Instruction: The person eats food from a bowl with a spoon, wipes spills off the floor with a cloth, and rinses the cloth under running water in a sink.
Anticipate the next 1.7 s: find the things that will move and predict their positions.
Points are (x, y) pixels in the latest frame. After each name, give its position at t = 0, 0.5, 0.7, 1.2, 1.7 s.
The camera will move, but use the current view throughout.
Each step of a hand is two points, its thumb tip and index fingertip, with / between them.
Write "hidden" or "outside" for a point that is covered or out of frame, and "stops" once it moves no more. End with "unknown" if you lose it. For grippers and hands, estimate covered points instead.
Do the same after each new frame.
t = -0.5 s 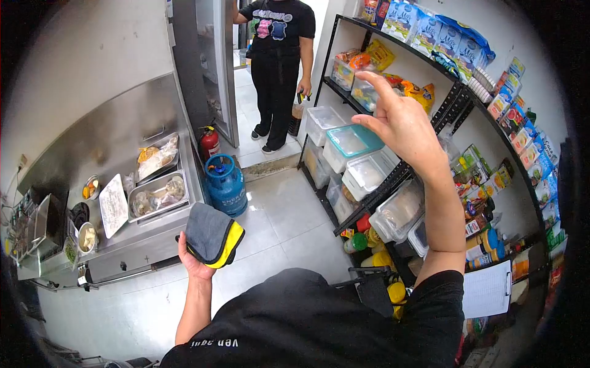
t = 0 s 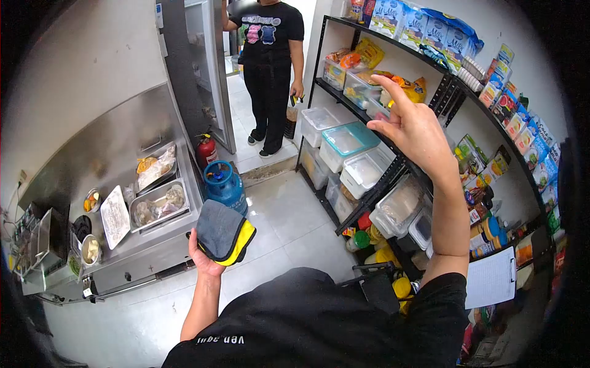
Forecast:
grey and yellow cloth: (225, 233) (237, 229) (245, 225) (359, 208) (345, 235)
left hand: (192, 229)/(213, 216) (206, 224)/(225, 213) (219, 218)/(239, 208) (349, 202)/(364, 212) (340, 214)/(353, 225)
right hand: (376, 125)/(378, 77) (397, 153)/(402, 102) (405, 184)/(410, 136) (363, 249)/(344, 236) (365, 224)/(346, 223)

